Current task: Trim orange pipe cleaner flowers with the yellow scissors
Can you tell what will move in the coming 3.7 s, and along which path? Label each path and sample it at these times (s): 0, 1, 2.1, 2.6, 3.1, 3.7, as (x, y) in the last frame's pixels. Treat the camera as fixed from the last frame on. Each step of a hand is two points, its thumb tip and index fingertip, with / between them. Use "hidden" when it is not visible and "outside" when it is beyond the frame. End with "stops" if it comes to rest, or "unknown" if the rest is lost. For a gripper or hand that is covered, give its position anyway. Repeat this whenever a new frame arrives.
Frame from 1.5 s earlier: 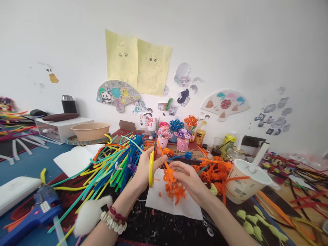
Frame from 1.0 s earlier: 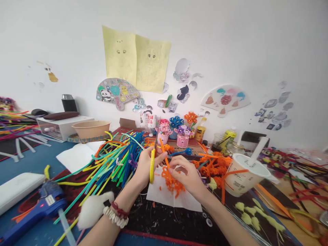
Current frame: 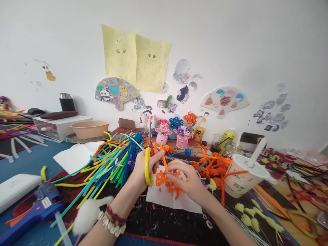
orange pipe cleaner flower: (163, 176) (163, 181) (161, 192) (162, 194) (156, 192) (168, 184)
right hand: (167, 175)/(166, 177) (167, 181)/(167, 182) (164, 184)/(161, 181) (171, 183)/(157, 186) (167, 201)/(152, 185) (166, 189)/(161, 185)

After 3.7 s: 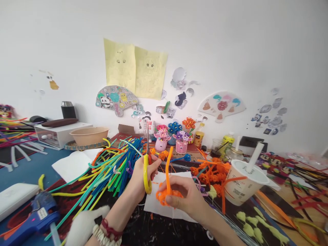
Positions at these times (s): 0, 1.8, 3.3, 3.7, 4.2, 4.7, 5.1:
yellow-handled scissors: (147, 160) (157, 161) (168, 172) (170, 175) stops
orange pipe cleaner flower: (166, 192) (178, 168) (187, 159) (188, 161) stops
left hand: (164, 158)/(158, 163) (167, 170)/(156, 168) (172, 172)/(165, 170) (174, 174)/(167, 173) (175, 175)/(168, 174) (177, 175)/(168, 179) (177, 177)/(170, 177)
right hand: (164, 197)/(159, 193) (181, 164)/(174, 166) (189, 160)/(189, 158) (190, 161)/(190, 160) stops

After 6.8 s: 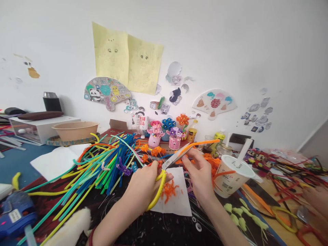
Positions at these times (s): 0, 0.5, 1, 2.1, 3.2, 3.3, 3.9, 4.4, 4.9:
orange pipe cleaner flower: (181, 156) (180, 159) (179, 159) (179, 164) stops
left hand: (170, 171)/(158, 177) (169, 176)/(160, 180) (168, 176)/(161, 179) (171, 177)/(163, 185) (171, 176)/(161, 181) stops

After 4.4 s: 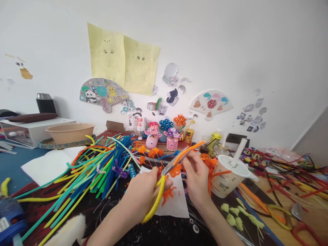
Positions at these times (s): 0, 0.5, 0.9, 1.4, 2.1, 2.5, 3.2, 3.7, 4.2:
orange pipe cleaner flower: (176, 167) (175, 165) (174, 167) (172, 169) (172, 170) (172, 170) (172, 173) stops
right hand: (184, 157)/(181, 157) (183, 157)/(181, 158) (181, 158)/(179, 161) (179, 159)/(177, 162) (178, 160)/(174, 160) (179, 159)/(175, 161) (180, 159)/(177, 164) (177, 160)/(175, 165) (179, 161)/(177, 166)

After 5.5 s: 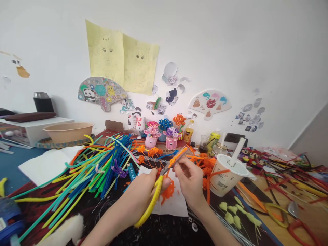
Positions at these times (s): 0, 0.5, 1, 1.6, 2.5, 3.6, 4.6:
right hand: (175, 163)/(172, 168) (179, 160)/(175, 167) (180, 160)/(177, 168) (180, 160)/(177, 168) (180, 160)/(177, 166) (180, 159)/(178, 167) (183, 157)/(179, 162)

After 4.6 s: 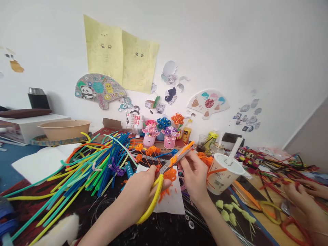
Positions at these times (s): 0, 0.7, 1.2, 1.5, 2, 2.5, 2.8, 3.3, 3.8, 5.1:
left hand: (165, 179)/(157, 184) (167, 177)/(156, 188) (169, 179)/(157, 188) (168, 179)/(156, 189) (169, 178)/(156, 191) (169, 177)/(157, 190) (165, 178)/(155, 189) (170, 178)/(161, 196) stops
right hand: (181, 156)/(177, 160) (179, 157)/(177, 162) (179, 156)/(177, 163) (177, 157)/(175, 164) (175, 158)/(173, 166) (171, 160)/(170, 167) (175, 157)/(172, 163) (178, 155)/(177, 161) (178, 157)/(177, 163) (174, 159)/(173, 166)

